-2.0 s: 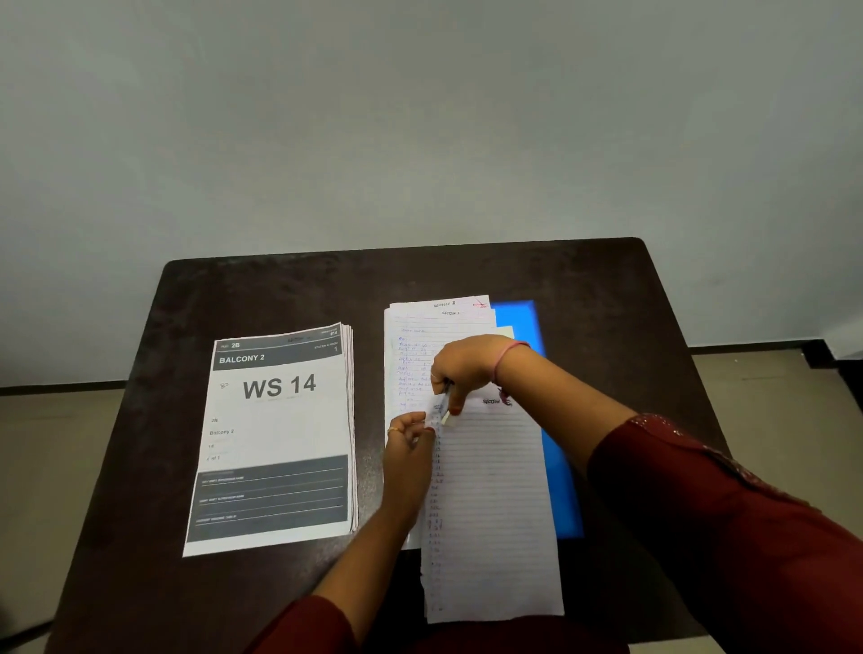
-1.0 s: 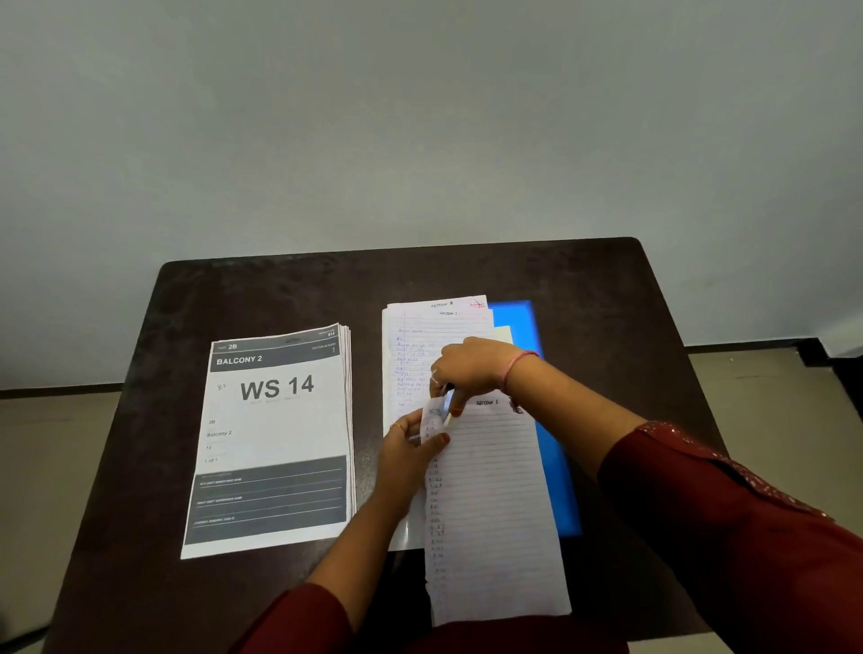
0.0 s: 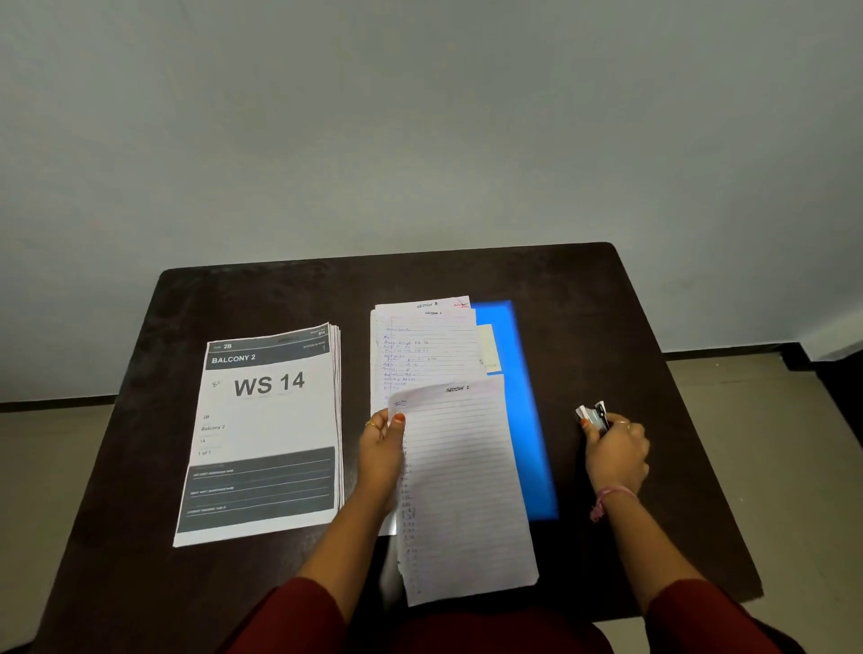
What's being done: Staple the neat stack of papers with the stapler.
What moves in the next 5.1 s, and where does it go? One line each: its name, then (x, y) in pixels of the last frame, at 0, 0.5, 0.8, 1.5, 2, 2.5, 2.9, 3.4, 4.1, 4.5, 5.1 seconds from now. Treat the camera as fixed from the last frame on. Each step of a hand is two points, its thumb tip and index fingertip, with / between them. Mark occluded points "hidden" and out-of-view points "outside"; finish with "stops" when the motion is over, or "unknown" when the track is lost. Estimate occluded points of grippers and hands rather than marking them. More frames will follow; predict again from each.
mostly blank lined sheets: (461, 485) (456, 489) (450, 485) (365, 456) (260, 445) (255, 439) stops
handwritten lined sheets: (427, 349) (427, 349) (427, 349) (427, 349) (427, 349) (427, 349) (427, 349) (427, 349) (421, 397) (438, 420) (485, 481)
left hand: (401, 416)/(406, 410) (393, 418)/(399, 413) (383, 421)/(392, 416) (305, 458)/(315, 452) (190, 466)/(192, 452) (193, 462)/(187, 449) (209, 441)/(208, 424) (323, 425)/(324, 408) (384, 448)/(389, 432) (393, 462)/(384, 445) (415, 474)/(406, 467)
right hand: (587, 423)/(609, 421) (562, 414)/(583, 399) (502, 441)/(505, 424) (416, 452)/(408, 441) (311, 441)/(299, 442) (308, 439)/(314, 416) (361, 426)/(375, 400) (468, 413)/(487, 396) (460, 419)/(481, 401) (475, 435)/(480, 428) (530, 502)/(529, 491)

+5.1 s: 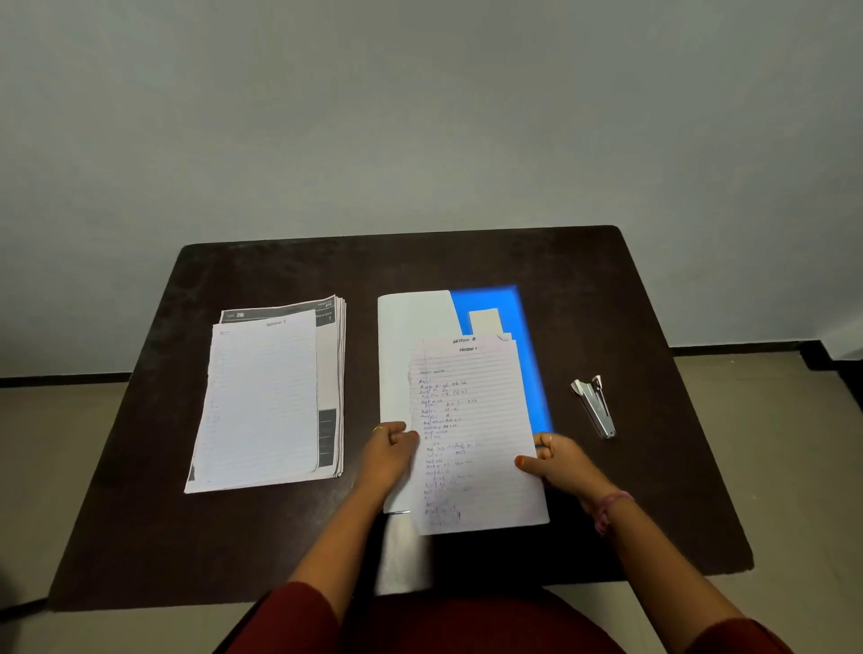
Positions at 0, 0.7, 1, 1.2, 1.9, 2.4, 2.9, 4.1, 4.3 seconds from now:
handwritten lined sheets: (473, 434) (473, 442) (473, 442) (473, 442) (475, 455) stops
left hand: (411, 435)/(403, 430) (409, 438)/(394, 423) (407, 410)/(390, 394) (400, 401)/(396, 390) (396, 407)/(399, 400) (422, 388)/(436, 382) (425, 397)/(437, 387) (423, 387)/(437, 383) (426, 392)/(431, 389)
right hand: (522, 467)/(522, 457) (519, 425)/(535, 416) (504, 387)/(517, 368) (496, 370)/(513, 355) (512, 381)/(513, 381) (526, 413)/(506, 407) (493, 369)/(497, 354) (485, 354)/(486, 358) (486, 359)/(483, 360)

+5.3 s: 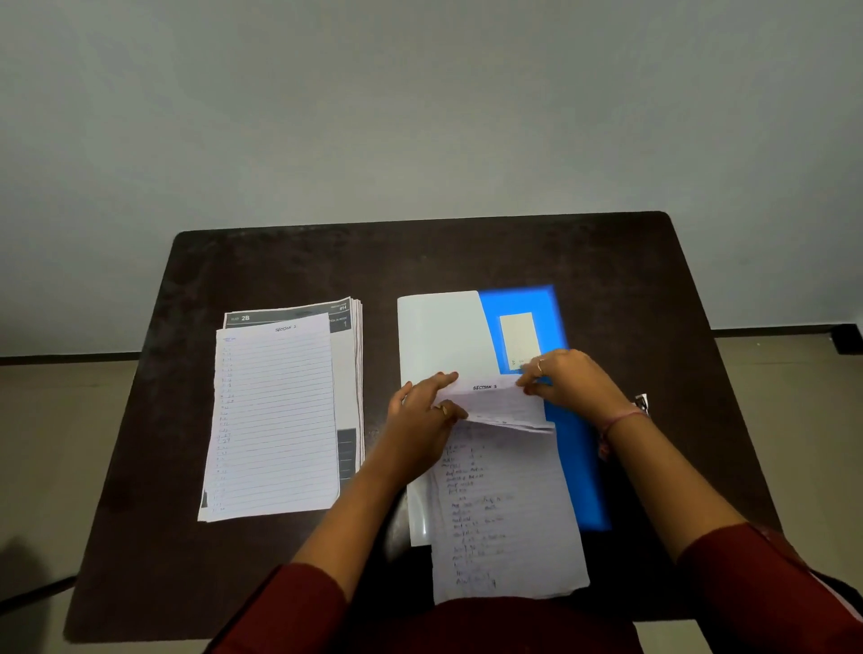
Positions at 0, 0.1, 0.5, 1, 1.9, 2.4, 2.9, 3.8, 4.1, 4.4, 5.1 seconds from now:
handwritten lined sheets: (503, 487) (503, 486) (503, 487) (503, 488) (501, 487) (493, 495) (491, 420) (502, 384) (486, 369) (474, 360) (475, 418)
left hand: (455, 422)/(459, 418) (458, 417)/(463, 412) (447, 406)/(467, 390) (452, 415)/(468, 408) (439, 392)/(420, 358) (445, 463)/(442, 451) (450, 402)/(434, 383) (468, 390)/(440, 371) (445, 378)/(430, 361) (439, 358)/(425, 344) (382, 320)/(394, 300)
right hand: (523, 388)/(516, 381) (522, 406)/(515, 401) (523, 390)/(520, 372) (533, 424)/(522, 417) (557, 376)/(533, 401) (525, 451)/(527, 441) (534, 393)/(530, 369) (541, 388)/(550, 354) (536, 391)/(545, 360) (528, 403)/(529, 376) (534, 447)/(528, 420)

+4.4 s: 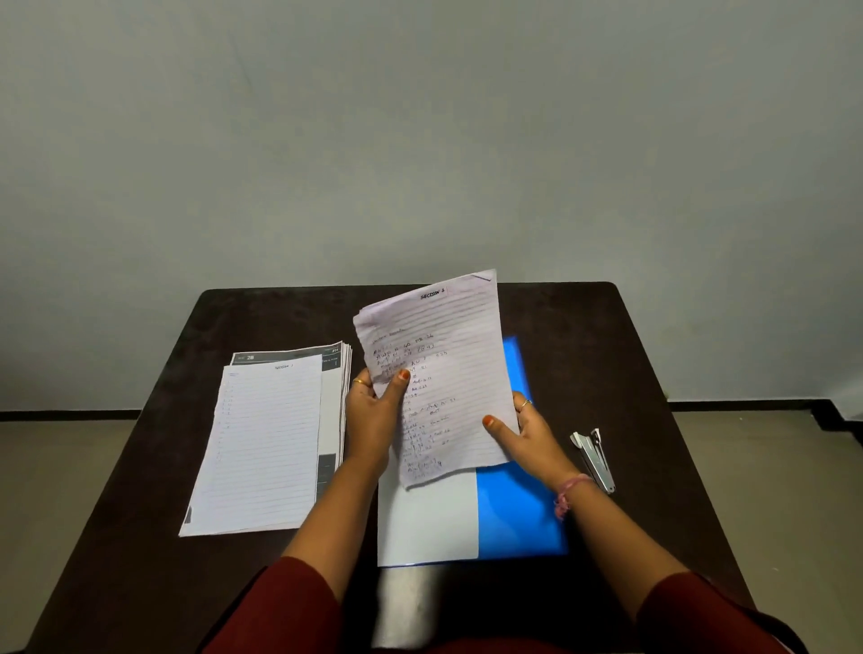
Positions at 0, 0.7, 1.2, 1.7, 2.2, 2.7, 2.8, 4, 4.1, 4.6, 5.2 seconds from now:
silver stapler: (595, 458) (595, 458) (595, 458) (595, 458) (595, 458) (595, 458) (595, 458) (590, 450) (589, 447) (469, 396) (425, 409)
handwritten lined sheets: (437, 379) (437, 429) (434, 442) (441, 457) (445, 462) (462, 473) (467, 485) (466, 504) stops
left hand: (407, 374)/(396, 363) (361, 341)/(373, 329) (352, 332)/(378, 332) (374, 340)/(396, 339) (382, 343)/(406, 341) (398, 385)/(403, 384) (398, 402)/(401, 397) (404, 423)/(406, 423) (404, 423)/(406, 425) (404, 422)/(405, 422) (404, 420)/(409, 416)
right hand: (484, 420)/(486, 398) (490, 459)/(485, 435) (463, 424)/(461, 394) (453, 368)/(460, 340) (465, 374)/(470, 353) (480, 398)/(479, 381) (483, 409)/(482, 391) (577, 461)/(601, 444) (579, 455)/(598, 441) (463, 406)/(459, 383) (420, 407)/(412, 395)

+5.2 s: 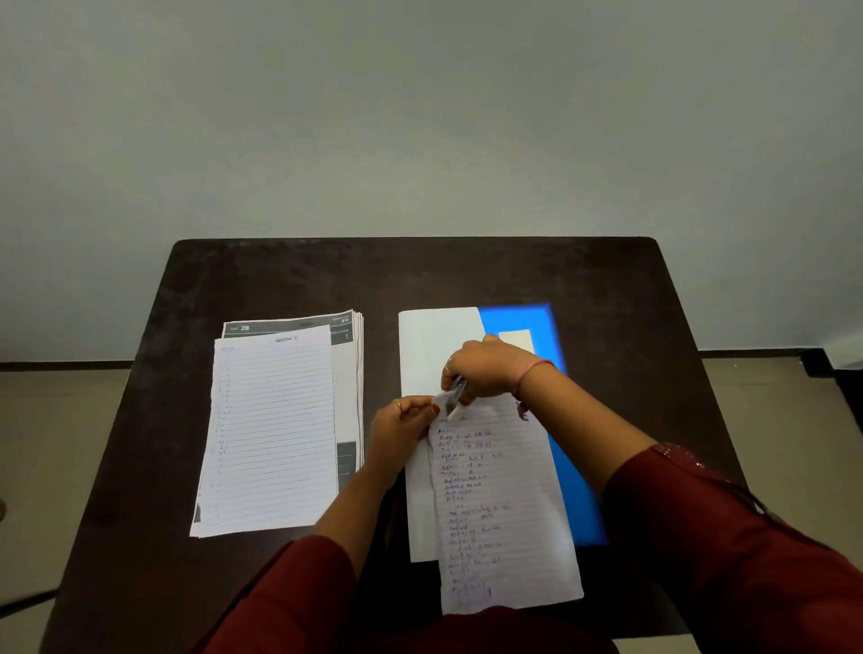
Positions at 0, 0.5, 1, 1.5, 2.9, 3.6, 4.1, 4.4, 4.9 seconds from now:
silver stapler: (456, 396) (446, 396) (446, 397) (439, 397) (622, 417) (625, 429) stops
handwritten lined sheets: (503, 499) (503, 500) (503, 499) (500, 500) (498, 492) (485, 490) (422, 461) (345, 447) (270, 430)
left hand: (432, 408)/(438, 405) (434, 407)/(426, 402) (439, 402)/(430, 400) (450, 410)/(438, 412) (436, 425)/(439, 409) (414, 413)/(423, 409) (358, 413)/(370, 411) (293, 460)/(298, 458) (216, 444)/(210, 441)
right hand: (451, 395)/(440, 379) (447, 392)/(440, 382) (446, 394)/(442, 388) (444, 386)/(444, 386) (616, 428)/(633, 417) (523, 446)/(534, 420) (477, 457)/(467, 445) (402, 443)/(383, 434) (324, 426)/(316, 420)

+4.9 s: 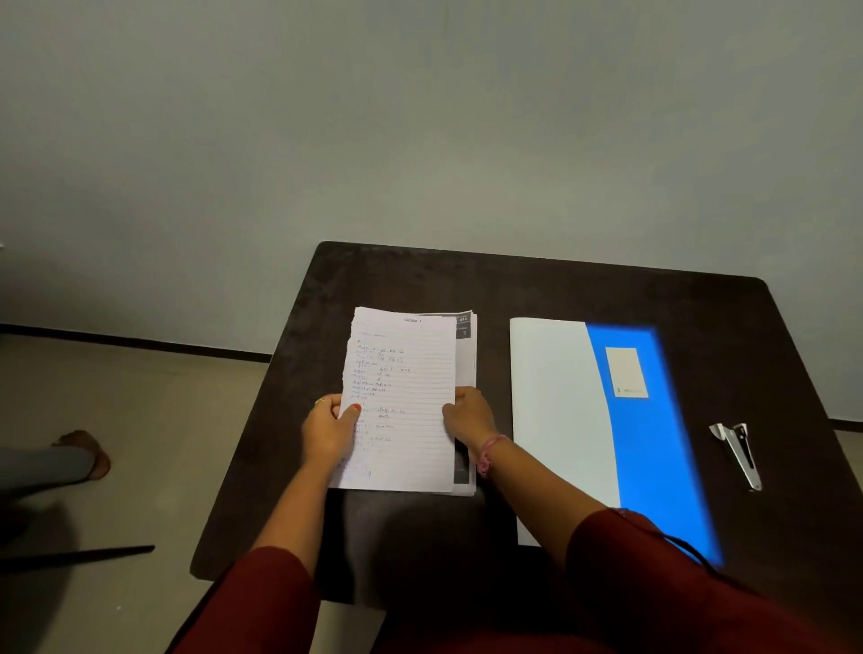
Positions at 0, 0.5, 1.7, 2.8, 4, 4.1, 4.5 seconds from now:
printed WS 14 paper stack: (467, 369) (467, 369) (441, 345) (436, 350) (433, 361) (434, 363) (446, 371)
left hand: (354, 404)/(346, 402) (348, 404)/(332, 399) (362, 393)/(353, 409) (356, 403)/(357, 397) (357, 415)/(359, 404) (356, 418)/(359, 407) (367, 419)/(367, 406)
right hand: (446, 403)/(437, 399) (443, 416)/(442, 404) (434, 415)/(466, 400) (437, 412)/(461, 397) (445, 421)/(460, 398) stops

